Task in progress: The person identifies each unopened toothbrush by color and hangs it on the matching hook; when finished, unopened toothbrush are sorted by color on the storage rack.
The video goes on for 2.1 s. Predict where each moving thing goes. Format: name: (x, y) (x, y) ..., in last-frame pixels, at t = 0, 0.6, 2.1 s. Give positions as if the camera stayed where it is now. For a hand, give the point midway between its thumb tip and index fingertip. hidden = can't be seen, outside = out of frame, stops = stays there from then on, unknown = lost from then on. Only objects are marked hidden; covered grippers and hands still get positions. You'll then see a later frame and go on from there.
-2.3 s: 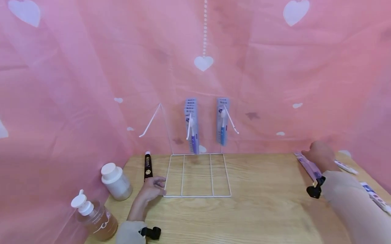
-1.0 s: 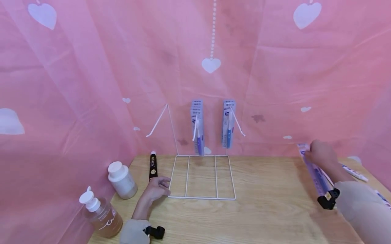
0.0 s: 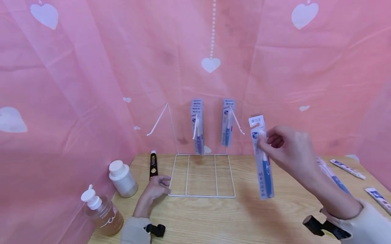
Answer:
packaged blue toothbrush: (262, 159) (247, 163) (228, 127)
right hand: (269, 141) (255, 149) (238, 121)

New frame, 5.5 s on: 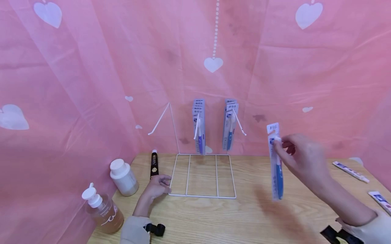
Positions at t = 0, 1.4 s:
packaged blue toothbrush: (276, 163) (243, 160)
right hand: (284, 145) (251, 144)

